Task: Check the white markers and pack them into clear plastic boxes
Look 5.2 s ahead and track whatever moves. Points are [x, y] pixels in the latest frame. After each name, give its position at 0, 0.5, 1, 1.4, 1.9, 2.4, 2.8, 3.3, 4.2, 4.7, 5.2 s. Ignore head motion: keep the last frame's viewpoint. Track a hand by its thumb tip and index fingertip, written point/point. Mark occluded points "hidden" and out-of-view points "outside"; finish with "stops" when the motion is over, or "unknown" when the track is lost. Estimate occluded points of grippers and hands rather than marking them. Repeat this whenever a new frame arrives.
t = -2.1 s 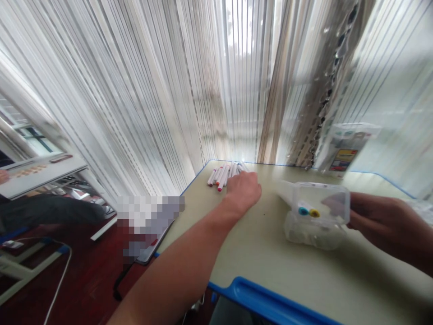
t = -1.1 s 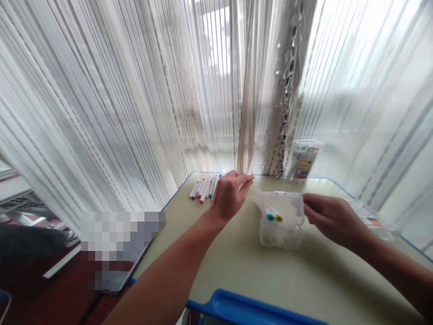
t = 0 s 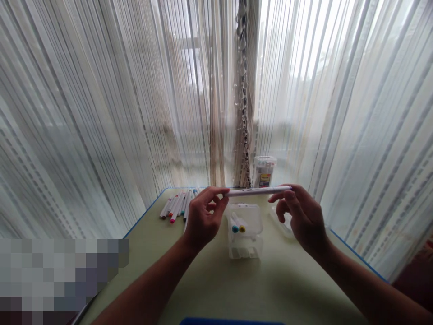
white marker: [258, 191] [258, 195] [257, 196] [255, 198] [250, 204] [249, 203] [250, 204] [250, 207] stops
left hand: [228, 200]/[231, 193] [229, 199]/[231, 191] [229, 200]/[230, 194] [235, 203]/[231, 200] [234, 203]/[234, 202] [230, 199]/[235, 202] [235, 204]/[235, 204] [234, 206]/[236, 205] [232, 204]/[233, 205] stops
right hand: [285, 191]/[278, 193] [286, 193]/[278, 198] [284, 195]/[277, 197] [275, 200]/[274, 200] [265, 206]/[264, 205] [271, 199]/[263, 200] [266, 203]/[262, 201] stops

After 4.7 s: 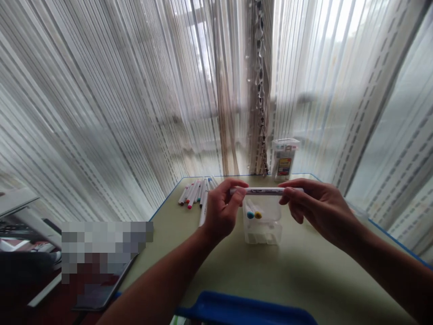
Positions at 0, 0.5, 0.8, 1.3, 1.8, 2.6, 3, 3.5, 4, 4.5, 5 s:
right hand: [284, 191]/[279, 189] [283, 191]/[279, 189] [283, 192]/[280, 190] [284, 189]/[279, 189] [284, 190]/[279, 189] [283, 191]/[279, 190] [292, 190]/[281, 188] [285, 193]/[281, 188] [285, 190]/[281, 189] [286, 190]/[281, 187] [293, 191]/[282, 188]

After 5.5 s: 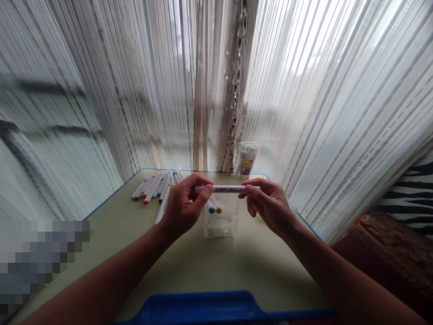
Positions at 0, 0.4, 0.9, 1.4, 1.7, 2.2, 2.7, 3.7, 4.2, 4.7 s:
white marker: [228, 189] [228, 187] [229, 186] [229, 187] [230, 186] [228, 181] stops
left hand: [212, 187]/[212, 191] [212, 187]/[212, 188] [207, 181]/[213, 185] [212, 186]/[213, 186] [211, 184]/[212, 182] [203, 176]/[212, 177] [199, 173]/[207, 173] [215, 184]/[211, 181] [205, 177]/[209, 176] [209, 181]/[209, 181]
right hand: [245, 187]/[242, 186] [245, 188]/[242, 186] [247, 185]/[242, 184] [246, 187]/[243, 184] [247, 187]/[244, 183] [252, 178]/[245, 179] [256, 176]/[242, 174] [245, 186]/[245, 184] [252, 178]/[245, 176] [249, 182]/[245, 180]

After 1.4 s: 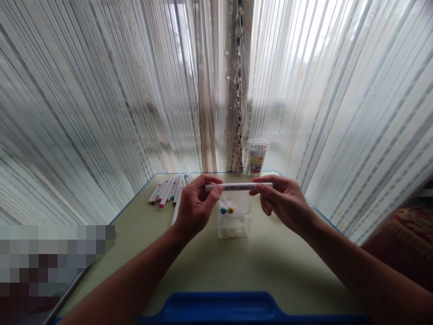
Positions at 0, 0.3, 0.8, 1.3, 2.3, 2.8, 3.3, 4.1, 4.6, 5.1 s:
white marker: [239, 187] [240, 186] [238, 182] [236, 179] [239, 182] [237, 180] [238, 182] [239, 178] [239, 182] [238, 177]
left hand: [222, 187]/[223, 187] [221, 185]/[221, 183] [212, 178]/[221, 178] [208, 175]/[216, 174] [225, 185]/[221, 182] [214, 179]/[219, 177] [218, 182]/[219, 182] [216, 179]/[219, 177] [222, 182]/[220, 181] [209, 173]/[217, 173]
right hand: [256, 187]/[253, 183] [257, 186]/[254, 182] [262, 177]/[255, 178] [266, 175]/[252, 173] [256, 185]/[256, 183] [262, 177]/[255, 175] [259, 181]/[255, 179] [265, 174]/[258, 174] [261, 178]/[257, 179] [270, 170]/[256, 172]

